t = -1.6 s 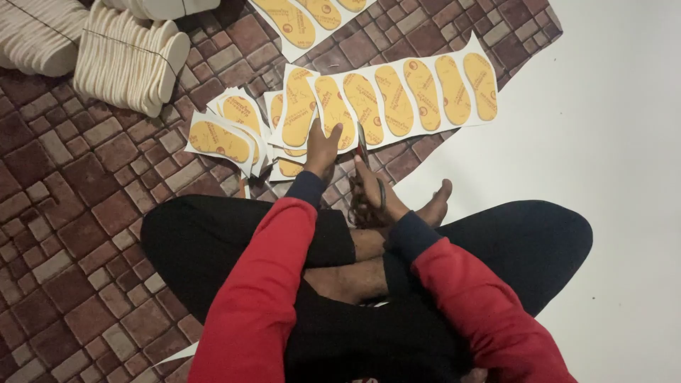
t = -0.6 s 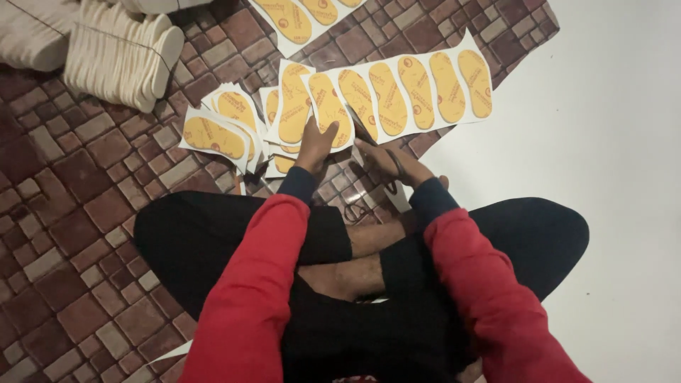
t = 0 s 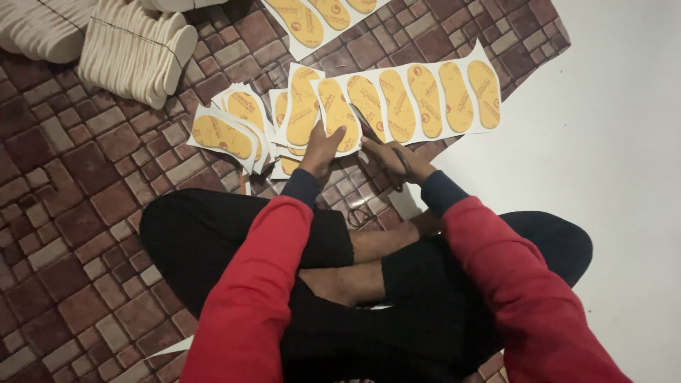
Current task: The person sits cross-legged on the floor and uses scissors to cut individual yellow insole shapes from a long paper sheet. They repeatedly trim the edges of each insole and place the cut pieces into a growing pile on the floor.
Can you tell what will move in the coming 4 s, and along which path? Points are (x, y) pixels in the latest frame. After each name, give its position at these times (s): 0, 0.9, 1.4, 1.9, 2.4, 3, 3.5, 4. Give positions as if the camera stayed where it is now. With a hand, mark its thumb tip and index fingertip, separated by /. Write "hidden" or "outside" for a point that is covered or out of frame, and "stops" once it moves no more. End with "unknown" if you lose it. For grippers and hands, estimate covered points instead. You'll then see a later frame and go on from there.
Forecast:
red-handled scissors: (376, 140) (371, 134) (371, 134) (370, 124) (383, 114) (371, 132) stops
paper sheet of yellow insoles: (410, 103) (411, 105) (411, 107) (411, 109) (422, 110) (422, 110) (422, 110) (416, 111)
cut yellow insole piece: hidden hidden hidden (341, 122) (317, 107) (307, 108) stops
left hand: (351, 125)/(325, 118) (346, 129)/(337, 120) (345, 127)/(339, 123) (351, 131)/(350, 127) (326, 124)/(303, 111) (353, 125)/(350, 126) (352, 128)/(349, 128) (352, 126)/(348, 120)
right hand: (349, 140)/(365, 166) (349, 133)/(363, 163) (341, 122)/(352, 164) (341, 113)/(348, 152) (367, 120)/(379, 142) (370, 159)/(381, 154) (371, 159)/(378, 155) (376, 155)/(379, 150)

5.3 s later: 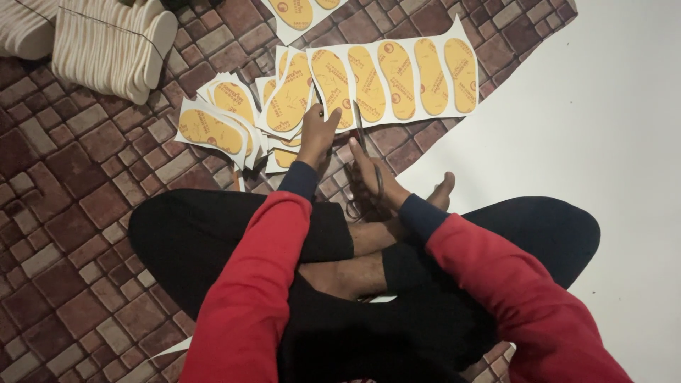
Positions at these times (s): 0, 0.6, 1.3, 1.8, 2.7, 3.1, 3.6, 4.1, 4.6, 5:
red-handled scissors: (365, 151) (362, 149) (362, 143) (361, 138) (365, 119) (367, 115) (367, 113) (377, 103) (365, 112) (382, 107)
paper sheet of yellow insoles: (395, 81) (393, 85) (393, 87) (391, 87) (392, 90) (394, 89) (411, 92) (414, 93) (414, 93) (389, 94)
cut yellow insole piece: hidden hidden hidden hidden hidden hidden (333, 112) (335, 100) (281, 86) (288, 91)
left hand: (336, 110)/(328, 115) (339, 116)/(329, 122) (336, 117)/(321, 113) (338, 119)/(329, 116) (340, 127)/(334, 127) (341, 127)/(334, 125) (338, 130)/(334, 131) (334, 126)/(334, 127) (320, 109)/(303, 88) (361, 121)/(356, 133)
right hand: (347, 141)/(348, 183) (342, 142)/(343, 168) (338, 127)/(339, 171) (332, 118)/(329, 158) (339, 111)/(345, 151) (350, 104)/(359, 141) (344, 109)/(364, 143) (368, 98)/(376, 130) (369, 140)/(376, 135) (359, 134)/(372, 130)

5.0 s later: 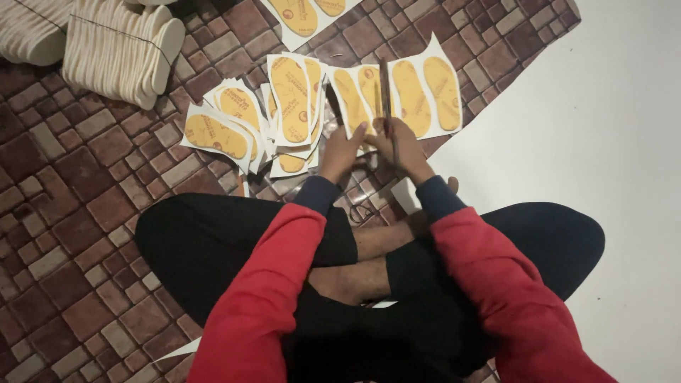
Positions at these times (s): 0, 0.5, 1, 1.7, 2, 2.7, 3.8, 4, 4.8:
red-handled scissors: (386, 112) (354, 174) (357, 163) (357, 162) (359, 161) (367, 155) (372, 142) (375, 140) (374, 134)
paper sheet of yellow insoles: (394, 99) (385, 94) (387, 97) (393, 100) (392, 101) (387, 104) (390, 112) (392, 112) (395, 119)
left hand: (366, 126)/(361, 136) (341, 115)/(336, 117) (341, 111)/(325, 110) (345, 111)/(326, 109) (346, 112)/(327, 109) (340, 116)/(319, 112) (341, 120)/(328, 117) (340, 121)/(328, 121) (346, 124)/(336, 124)
right hand: (364, 138)/(376, 134) (349, 155)/(338, 185) (363, 144)/(351, 176) (366, 147)/(345, 175) (370, 147)/(351, 175) (351, 146)/(350, 181) (353, 128)/(354, 161) (358, 129)/(359, 163) (358, 117)/(353, 157)

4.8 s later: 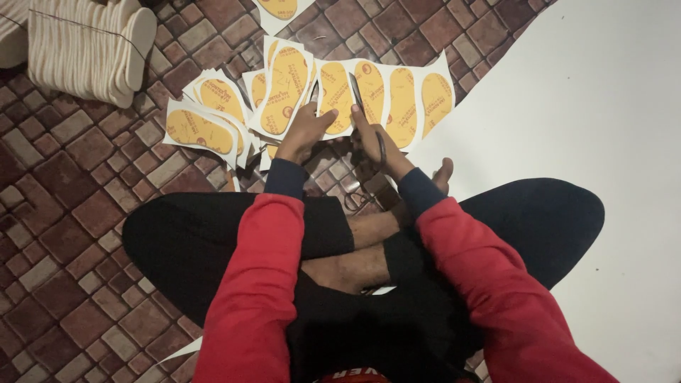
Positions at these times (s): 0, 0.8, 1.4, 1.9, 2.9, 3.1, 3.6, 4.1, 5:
red-handled scissors: (363, 120) (366, 109) (368, 112) (372, 108) (369, 119) (350, 157) (351, 155) (351, 145) (353, 137)
paper sheet of yellow insoles: (384, 102) (400, 103) (400, 103) (400, 103) (358, 89) (354, 85) (346, 71) (344, 72) (353, 83)
cut yellow insole piece: (284, 91) (284, 91) (268, 87) (273, 91) (251, 84) stops
cut yellow insole piece: hidden (339, 107) (300, 85) (285, 70) stops
left hand: (333, 111)/(323, 112) (346, 113)/(339, 112) (299, 118)/(268, 84) (320, 122)/(304, 87) (325, 109)/(319, 107) (321, 103)/(312, 104) (323, 96)/(307, 90) (319, 94)/(305, 90) (328, 104)/(312, 100)
right hand: (345, 103)/(343, 146) (338, 88)/(339, 118) (359, 140)/(379, 133) (352, 133)/(372, 133) (345, 128)/(354, 149) (339, 150)/(339, 184) (347, 149)/(343, 181) (338, 140)/(336, 170) (339, 128)/(341, 169)

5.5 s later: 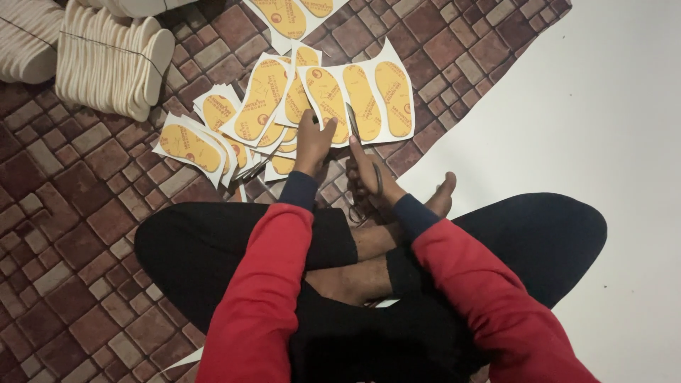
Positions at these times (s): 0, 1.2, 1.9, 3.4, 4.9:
red-handled scissors: (358, 151) (374, 131) (379, 119) (352, 174) (356, 157)
paper sheet of yellow insoles: (360, 102) (392, 121) (392, 121) (333, 91) (340, 99)
cut yellow insole piece: hidden (337, 121) (334, 123) (299, 115) (299, 115)
left hand: (336, 119)/(321, 117) (339, 133)/(327, 130) (338, 136)/(326, 130) (329, 111)/(304, 105) (334, 117)/(312, 106)
right hand: (349, 137)/(352, 174) (361, 116)/(362, 150) (370, 111)/(370, 143) (347, 157)/(338, 188) (354, 137)/(346, 171)

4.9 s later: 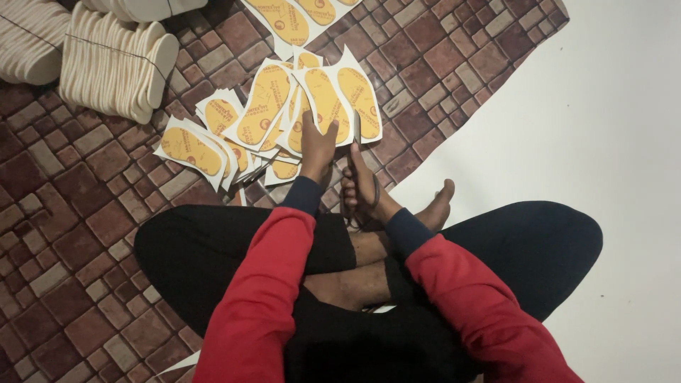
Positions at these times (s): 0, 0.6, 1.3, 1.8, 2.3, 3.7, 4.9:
red-handled scissors: (356, 162) (358, 158) (358, 153) (359, 152) (360, 150) (382, 126) (369, 136)
paper sheet of yellow insoles: (342, 104) (341, 106) (342, 107) (347, 111) (347, 114) (395, 117) (311, 107)
cut yellow insole piece: hidden hidden hidden hidden hidden (354, 127) (293, 104)
left hand: (336, 122)/(313, 111) (334, 122)/(311, 108) (332, 126)/(310, 111) (332, 125)/(310, 111) (333, 129)/(311, 114) (350, 146)/(346, 131) (296, 121)/(271, 101)
right hand: (355, 142)/(347, 175) (351, 143)/(349, 177) (353, 137)/(348, 174) (343, 136)/(338, 170) (340, 136)/(340, 173) (357, 120)/(344, 155) (358, 167)/(376, 143)

